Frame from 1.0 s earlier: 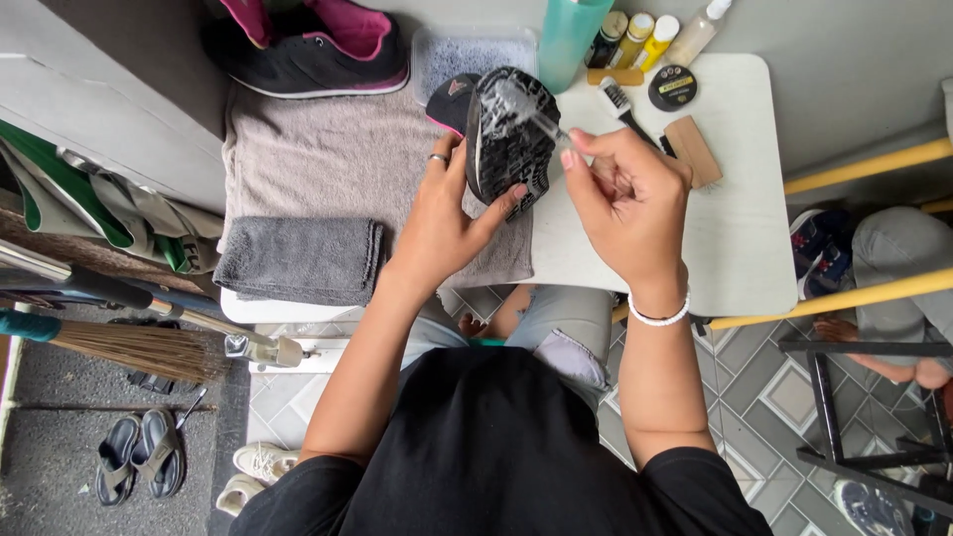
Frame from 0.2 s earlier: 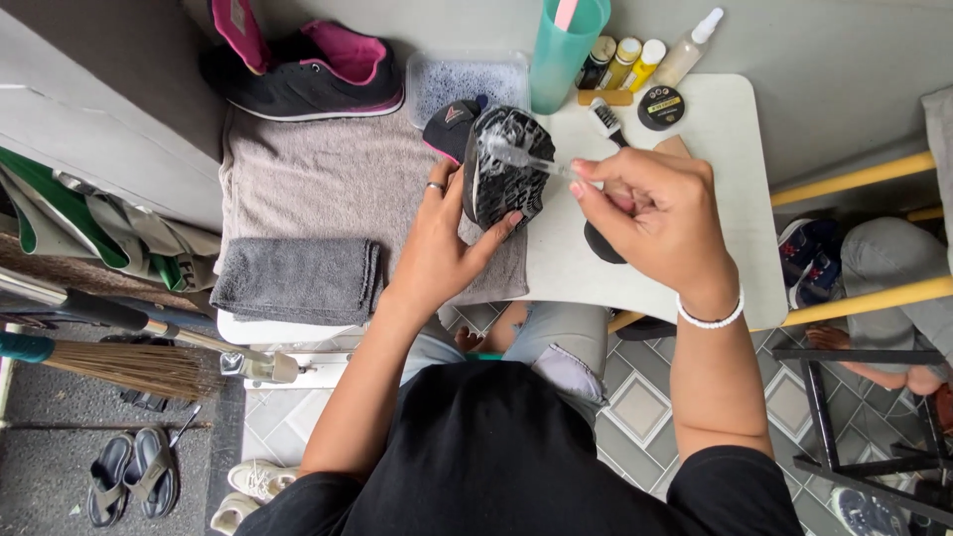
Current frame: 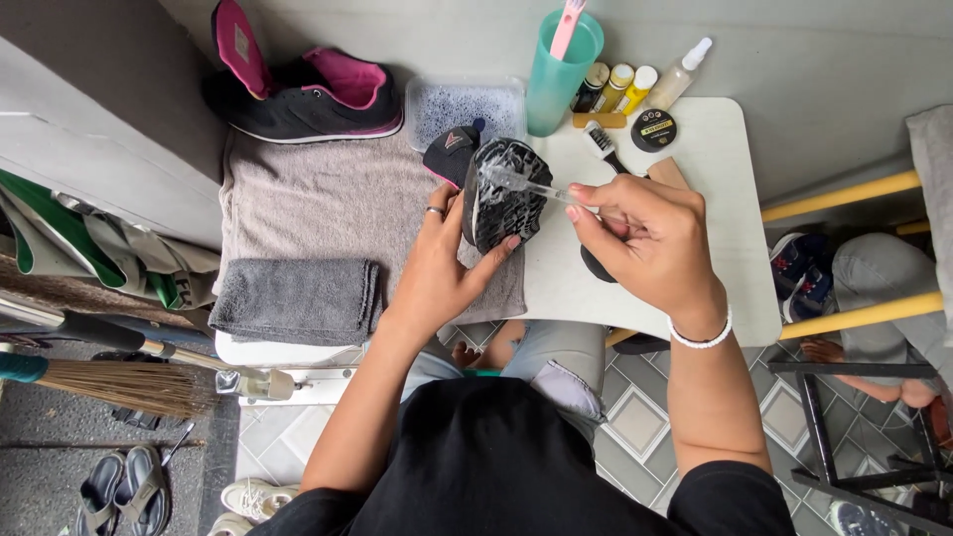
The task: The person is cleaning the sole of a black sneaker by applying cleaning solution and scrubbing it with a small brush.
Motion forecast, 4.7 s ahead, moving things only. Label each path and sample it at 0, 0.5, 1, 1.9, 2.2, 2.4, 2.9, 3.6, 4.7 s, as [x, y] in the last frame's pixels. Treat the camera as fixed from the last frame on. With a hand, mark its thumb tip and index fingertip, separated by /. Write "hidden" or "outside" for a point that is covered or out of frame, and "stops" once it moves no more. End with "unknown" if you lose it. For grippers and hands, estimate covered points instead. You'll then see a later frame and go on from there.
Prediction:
clear toothbrush: [545, 191] [532, 203] [527, 214] [550, 196] [539, 179] [548, 170] [532, 186] stops
right hand: [578, 199]/[577, 207] [560, 208]/[559, 216] [538, 226]/[535, 228] [564, 208]/[560, 205] [571, 180]/[574, 196] [576, 174]/[573, 188] [572, 189]/[566, 199] [569, 184]/[567, 190] [572, 184]/[573, 192]

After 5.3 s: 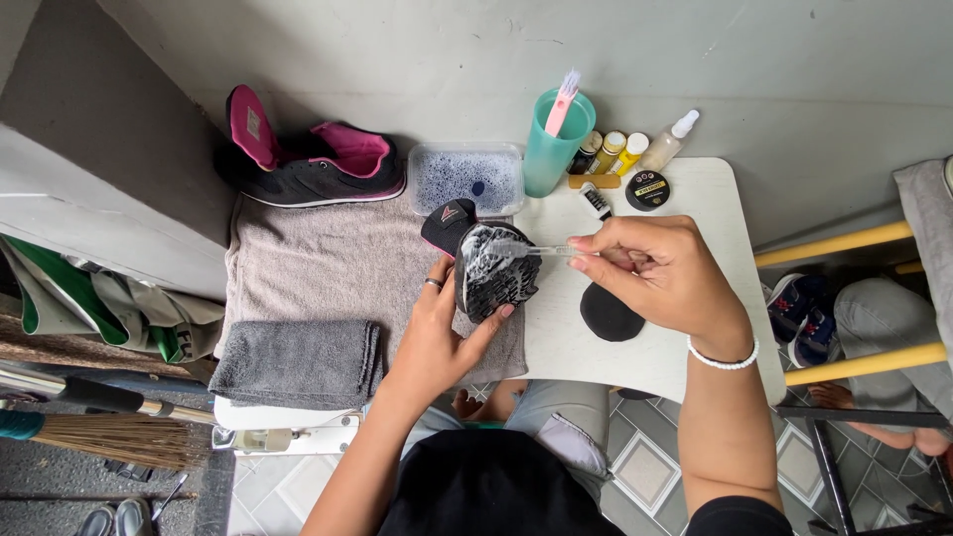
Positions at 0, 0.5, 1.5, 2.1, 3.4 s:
clear toothbrush: [554, 252] [554, 256] [553, 268] [536, 285] [542, 287]
right hand: [578, 253]/[587, 264] [580, 257]/[589, 268] [569, 293]/[564, 294] [549, 305]/[545, 310] [557, 310]/[559, 304]

